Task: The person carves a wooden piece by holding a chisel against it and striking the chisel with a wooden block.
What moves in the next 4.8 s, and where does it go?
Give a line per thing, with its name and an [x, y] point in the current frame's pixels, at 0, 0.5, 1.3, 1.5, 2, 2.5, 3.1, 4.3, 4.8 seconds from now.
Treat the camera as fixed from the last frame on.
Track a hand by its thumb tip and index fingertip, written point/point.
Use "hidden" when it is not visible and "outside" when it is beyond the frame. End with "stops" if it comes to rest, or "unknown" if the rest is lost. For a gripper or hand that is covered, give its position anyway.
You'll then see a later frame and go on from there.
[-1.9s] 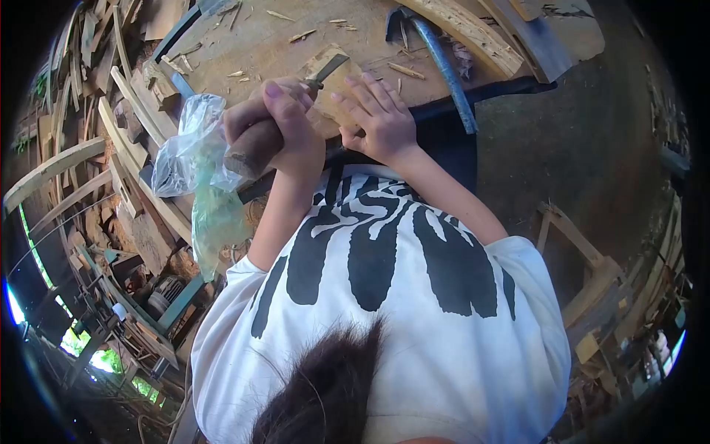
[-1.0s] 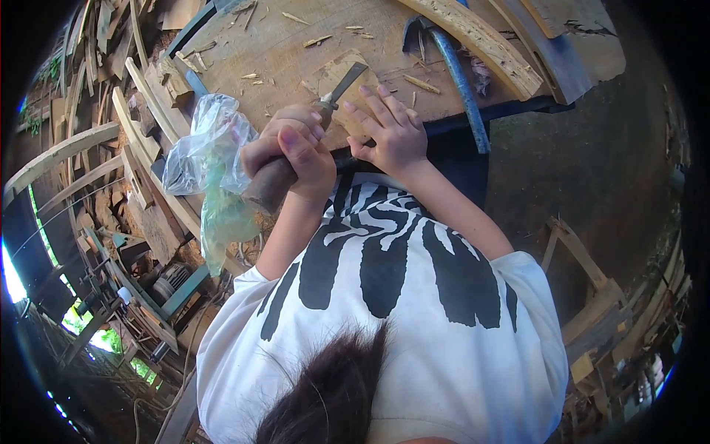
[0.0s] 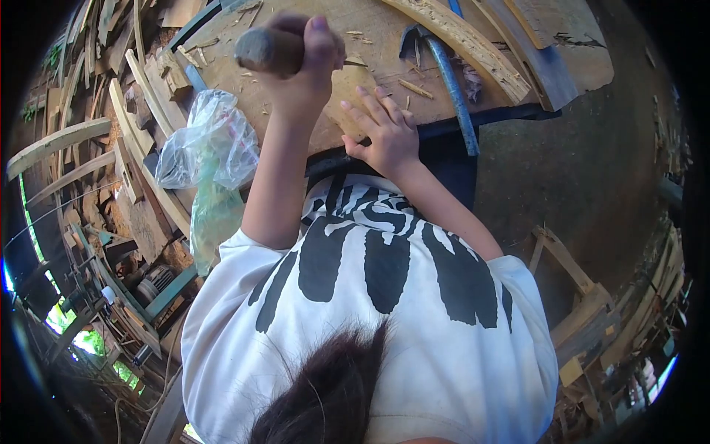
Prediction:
wood-handled chisel: [294, 53] [302, 96] [278, 59] [307, 42] [318, 38] [329, 20] [336, 10] [297, 77] [311, 156]
long curved wooden block: [460, 38] [460, 38] [412, 19] [404, 15] [419, 38] [439, 71] [369, 104] [366, 99] [367, 89]
left hand: [313, 23]/[311, 33] [334, 74]/[332, 81] [281, 35]/[285, 44] [335, 24]/[336, 49] [345, 20]/[342, 35] [361, 4]/[346, 18] outside/[350, 8] [323, 59]/[319, 71] [335, 145]/[327, 158]
right hand: [349, 139]/[346, 108] [349, 139]/[345, 108] [425, 41]/[440, 8] [433, 47]/[448, 9] [447, 37]/[460, 16] [480, 60]/[475, 43] [376, 112]/[410, 71] [371, 115]/[400, 70] [370, 116]/[404, 67]

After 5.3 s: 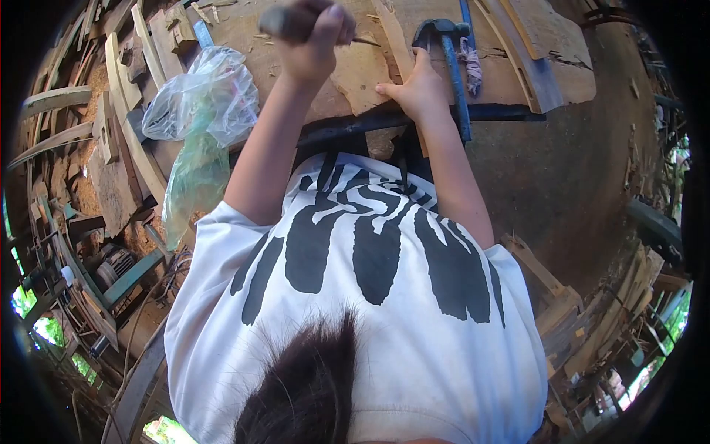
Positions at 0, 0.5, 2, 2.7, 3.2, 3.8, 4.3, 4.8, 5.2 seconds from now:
wood-handled chisel: [314, 30] [352, 18] outside outside outside outside [395, 1] [382, 1] outside
long curved wooden block: [402, 55] [401, 55] outside outside hidden hidden hidden outside outside
left hand: [337, 13]/[332, 21] outside outside outside outside outside outside [418, 13]/outside [159, 48]/[145, 62]

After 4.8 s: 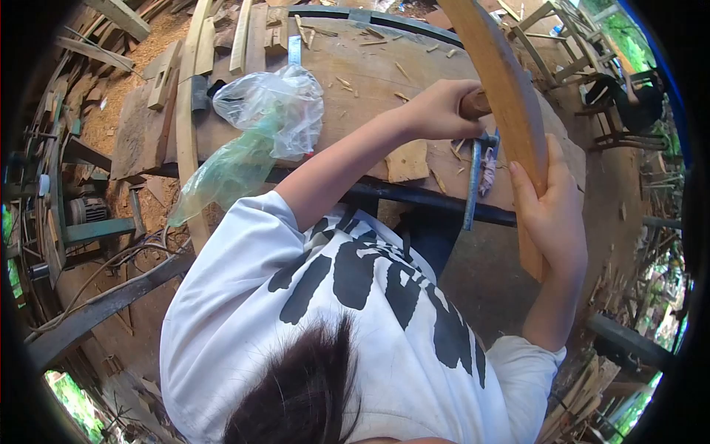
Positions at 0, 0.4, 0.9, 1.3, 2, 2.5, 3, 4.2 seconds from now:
wood-handled chisel: [464, 111] [467, 88] [467, 88] [467, 88] [464, 93] [466, 84] [464, 101] [459, 100]
long curved wooden block: [513, 105] [518, 103] [490, 117] [540, 118] [545, 197] [532, 204] [521, 209] [511, 210]
left hand: [482, 129]/[490, 103] [257, 38]/[237, 41] [234, 82]/[227, 86] [299, 53]/[291, 53] [485, 88]/[474, 86] [480, 85]/[473, 85] [476, 98]/[470, 102] [470, 96]/[465, 103]
right hand: [519, 164]/[536, 135] [519, 149]/[541, 123] [502, 153]/[512, 135] [532, 149]/[537, 138] [528, 224]/[529, 222] [517, 227]/[515, 226] [509, 230]/[508, 229] [498, 231]/[497, 230]

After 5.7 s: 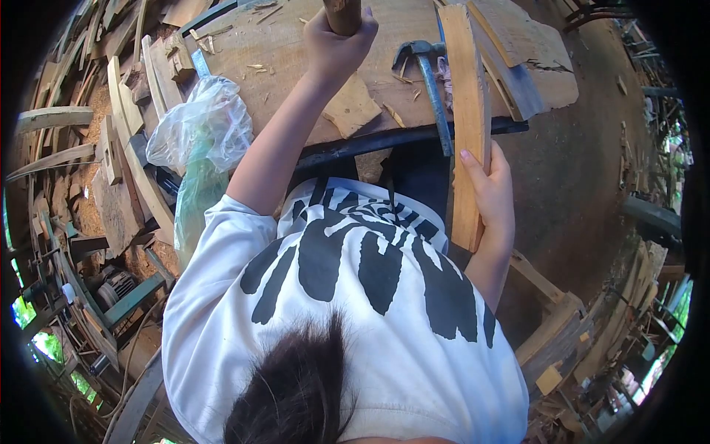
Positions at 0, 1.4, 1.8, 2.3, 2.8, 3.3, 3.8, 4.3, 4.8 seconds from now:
wood-handled chisel: [344, 28] [361, 33] [363, 36] [359, 40] [361, 41] [362, 37] [374, 39] [368, 41] [363, 36]
long curved wooden block: [470, 120] hidden outside outside outside hidden hidden hidden hidden
left hand: [364, 16]/[357, 27] [386, 32]/[380, 11] [390, 35]/[385, 12] [384, 34]/[379, 15] [386, 39]/[382, 20] [385, 37]/[381, 21] [394, 39]/[392, 26] [392, 41]/[391, 27] [388, 31]/[379, 31]
right hand: [465, 149]/[469, 144] outside [407, 0]/outside [421, 14]/outside [433, 15]/outside unknown

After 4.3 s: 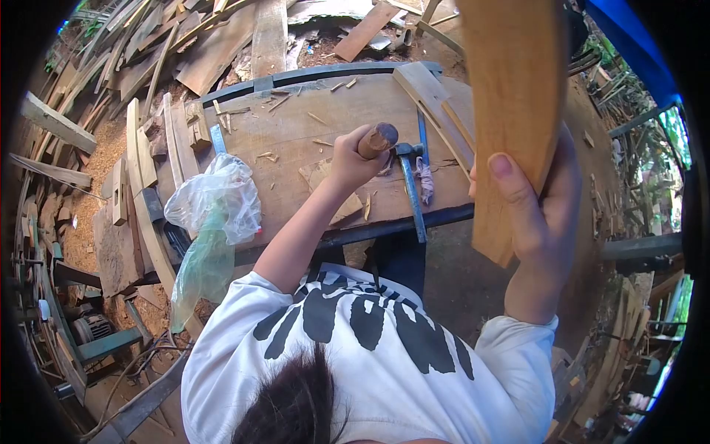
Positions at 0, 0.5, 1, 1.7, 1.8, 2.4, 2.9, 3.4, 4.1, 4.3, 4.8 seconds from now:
long curved wooden block: [517, 89] [538, 86] [472, 96] [414, 135] [449, 126] [470, 115] [445, 125] [402, 158] [542, 124] [445, 184] [428, 175]
left hand: [384, 151]/[384, 139] [382, 143]/[375, 143] [379, 147]/[377, 132] [381, 145]/[380, 126] [379, 145]/[378, 126] [378, 145]/[376, 125] [380, 145]/[376, 128] [382, 142]/[376, 136] [380, 146]/[377, 125] stops
right hand: [485, 159]/[496, 118] [489, 154]/[501, 127] [448, 164]/[460, 124] [431, 191]/[439, 157] [453, 182]/[464, 150] [455, 199]/[461, 170] [450, 198]/[461, 168] [449, 226]/[459, 193] [480, 240]/[489, 213] [465, 250]/[469, 226] [453, 249]/[462, 226]

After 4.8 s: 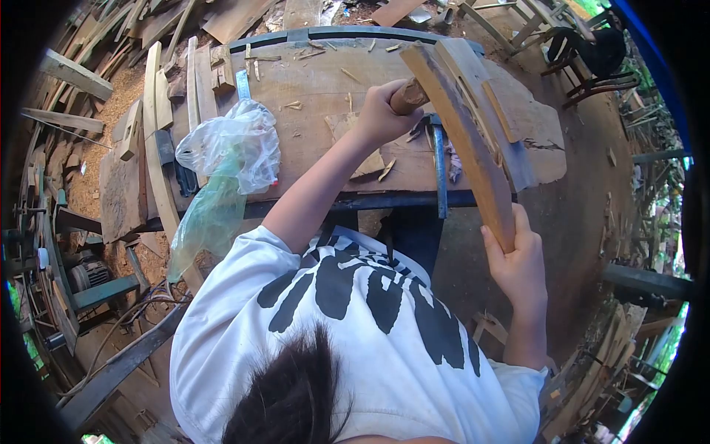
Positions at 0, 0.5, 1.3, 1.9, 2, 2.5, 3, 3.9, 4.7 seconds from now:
wood-handled chisel: [396, 107] [397, 108] [393, 110] [394, 90] [399, 89] [401, 90] [404, 94] [395, 81] [377, 90]
long curved wooden block: [472, 150] [541, 198] [493, 228] [499, 235] [504, 221] [589, 208] [583, 217] [599, 197] [541, 154]
left hand: [421, 112]/[420, 90] [418, 113]/[415, 98] [414, 113]/[409, 103] [414, 96]/[407, 87] [420, 95]/[414, 82] [421, 97]/[418, 78] [423, 98]/[417, 91] [415, 85]/[406, 86] [400, 96]/[392, 95]
right hand: [485, 232]/[498, 211] [586, 177]/[603, 183] [492, 207]/[516, 190] [478, 281]/[472, 245] [462, 258]/[476, 233] [500, 208]/[518, 185] [496, 238]/[516, 213] [530, 224]/[554, 199] [516, 204]/[538, 175]

